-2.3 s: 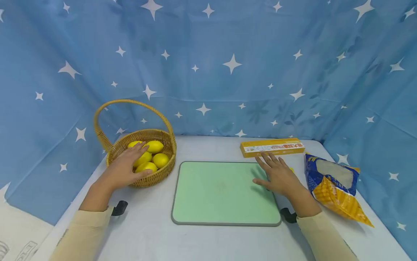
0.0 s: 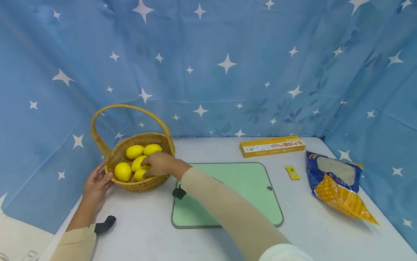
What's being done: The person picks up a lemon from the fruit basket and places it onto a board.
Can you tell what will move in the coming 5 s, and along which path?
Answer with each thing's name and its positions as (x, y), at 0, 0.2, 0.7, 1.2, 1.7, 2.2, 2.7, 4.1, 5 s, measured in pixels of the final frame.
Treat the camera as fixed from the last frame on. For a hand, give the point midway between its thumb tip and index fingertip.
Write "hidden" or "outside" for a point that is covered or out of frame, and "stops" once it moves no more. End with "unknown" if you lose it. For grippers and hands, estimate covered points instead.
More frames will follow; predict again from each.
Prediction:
yellow lemon: (141, 174) (140, 174) (141, 173) (144, 170) (158, 161) (169, 161) (179, 164) (191, 170) (189, 171)
right hand: (142, 173) (145, 172) (143, 172) (145, 171) (159, 162) (171, 161) (181, 165) (192, 171) (185, 169)

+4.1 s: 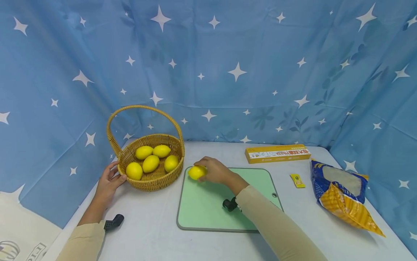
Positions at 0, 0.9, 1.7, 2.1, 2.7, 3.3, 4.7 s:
yellow lemon: (171, 164) (171, 164) (171, 164) (169, 166) (164, 166) (160, 167) (159, 166)
right hand: (198, 174) (192, 171) (164, 166) (162, 168) (159, 166) stops

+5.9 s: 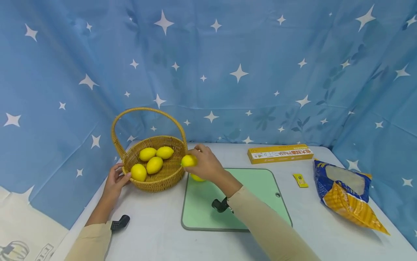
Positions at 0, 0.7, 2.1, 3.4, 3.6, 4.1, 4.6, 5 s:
yellow lemon: (189, 162) (210, 163) (227, 170) (228, 174) stops
right hand: (188, 161) (209, 163) (227, 169) (224, 163) (218, 162) (201, 164) (181, 164) (170, 167)

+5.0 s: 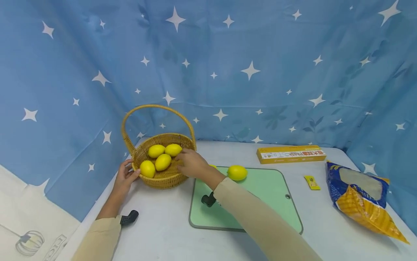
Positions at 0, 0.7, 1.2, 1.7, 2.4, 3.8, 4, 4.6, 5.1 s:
yellow lemon: (163, 162) (162, 163) (161, 164) (162, 166) (163, 167) (175, 162) (178, 163) (194, 162) (213, 164)
right hand: (178, 165) (165, 164) (162, 163) (164, 166) (166, 167) (177, 163) (180, 164) (196, 164) (214, 165)

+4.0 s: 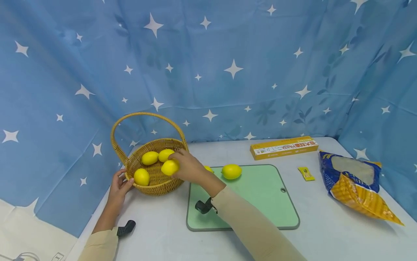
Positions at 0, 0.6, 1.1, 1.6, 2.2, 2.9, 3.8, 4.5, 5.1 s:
yellow lemon: (170, 167) (186, 166) (204, 166) (221, 164) (240, 159) (257, 165) (260, 169) stops
right hand: (172, 169) (188, 167) (206, 167) (223, 165) (243, 161) (260, 165) (263, 169) (264, 171) (258, 166)

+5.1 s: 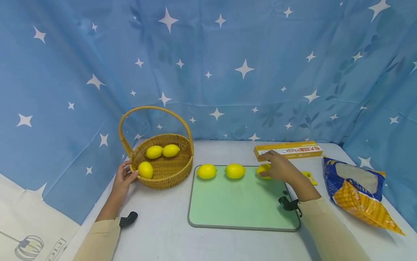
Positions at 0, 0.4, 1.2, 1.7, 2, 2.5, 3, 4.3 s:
right hand: (262, 167) (251, 163) (213, 160) (195, 163) (186, 164) (175, 167) (168, 170) (149, 173)

